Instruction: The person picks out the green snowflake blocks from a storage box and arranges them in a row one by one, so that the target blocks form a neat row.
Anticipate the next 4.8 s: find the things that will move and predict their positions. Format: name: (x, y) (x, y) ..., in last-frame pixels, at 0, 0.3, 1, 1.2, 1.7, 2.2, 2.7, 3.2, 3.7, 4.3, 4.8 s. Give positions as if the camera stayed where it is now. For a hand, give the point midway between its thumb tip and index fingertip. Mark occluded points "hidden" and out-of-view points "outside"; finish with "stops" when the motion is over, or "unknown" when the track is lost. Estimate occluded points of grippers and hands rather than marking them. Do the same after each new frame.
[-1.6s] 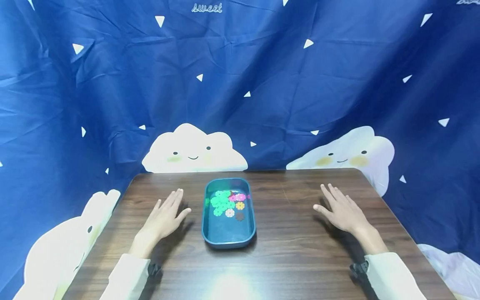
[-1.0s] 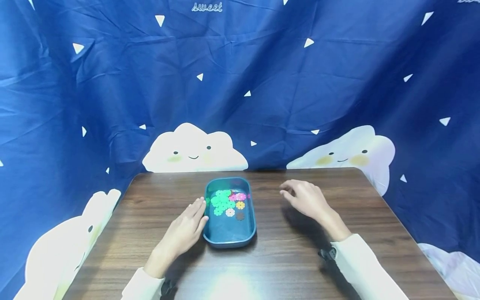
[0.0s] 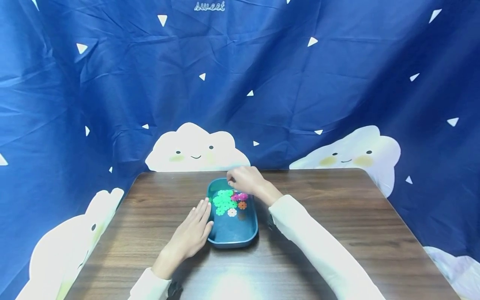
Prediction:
green snowflake block: hidden hidden hidden hidden hidden hidden (226, 188) (240, 180) (258, 175) (274, 177) (279, 182)
right hand: (234, 182) (231, 184) (236, 193) (235, 193) (234, 194) (233, 192) (233, 188) (245, 180) (264, 175) (280, 178) (284, 184)

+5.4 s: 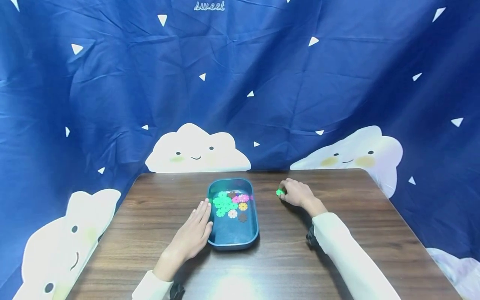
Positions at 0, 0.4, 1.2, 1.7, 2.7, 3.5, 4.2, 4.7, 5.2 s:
right hand: (285, 192) (283, 193) (257, 183) (231, 185) (224, 202) (221, 199) (221, 199) (221, 198) (225, 191)

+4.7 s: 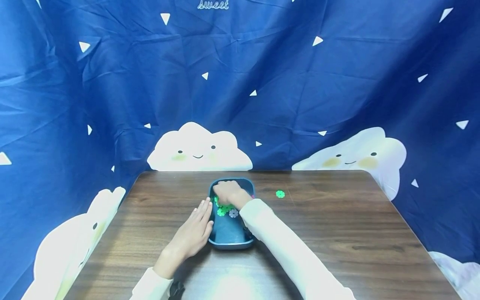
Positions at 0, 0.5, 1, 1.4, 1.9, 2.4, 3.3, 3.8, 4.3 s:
green snowflake block: hidden (220, 191) (236, 182) (254, 177) (276, 176) (292, 181) (296, 191) (294, 194) (293, 194)
right hand: (223, 197) (226, 191) (240, 183) (258, 177) (280, 176) (296, 181) (301, 191) (299, 194) (298, 194)

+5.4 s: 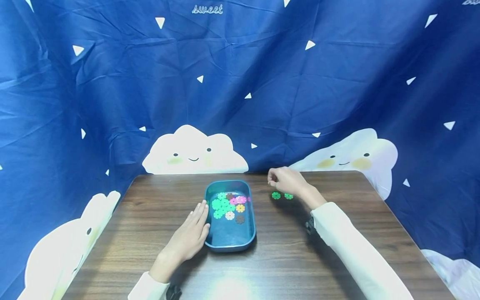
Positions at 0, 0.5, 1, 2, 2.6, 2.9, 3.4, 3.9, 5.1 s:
right hand: (275, 182) (244, 183) (227, 186) (224, 196) (220, 198) (222, 199) (220, 203) (219, 207) (238, 187)

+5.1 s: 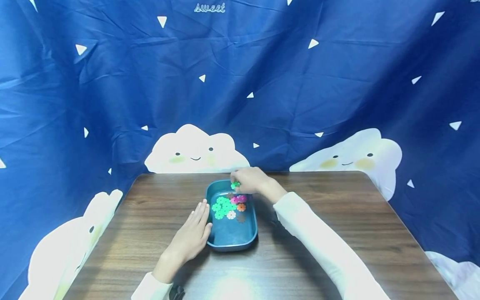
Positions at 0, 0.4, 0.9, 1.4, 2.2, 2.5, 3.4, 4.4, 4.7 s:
green snowflake block: (235, 185) (256, 180) (285, 177) (304, 183) (304, 195) stops
right hand: (239, 187) (260, 181) (288, 177) (307, 183) (309, 195) (307, 195) (301, 188) (248, 185) (234, 187)

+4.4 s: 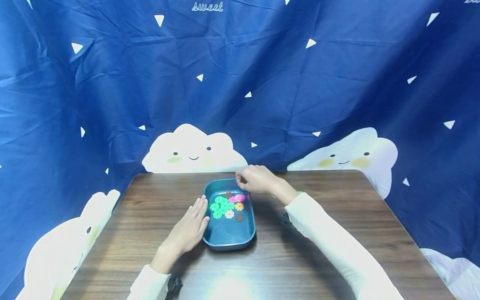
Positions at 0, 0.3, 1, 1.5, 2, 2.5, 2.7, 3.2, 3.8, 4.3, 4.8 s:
green snowflake block: hidden hidden hidden hidden hidden hidden hidden (213, 202) (216, 194) (236, 183) (271, 176)
right hand: (246, 184) (232, 187) (219, 198) (217, 204) (216, 204) (216, 205) (216, 203) (215, 201) (220, 195) (239, 186) (275, 178)

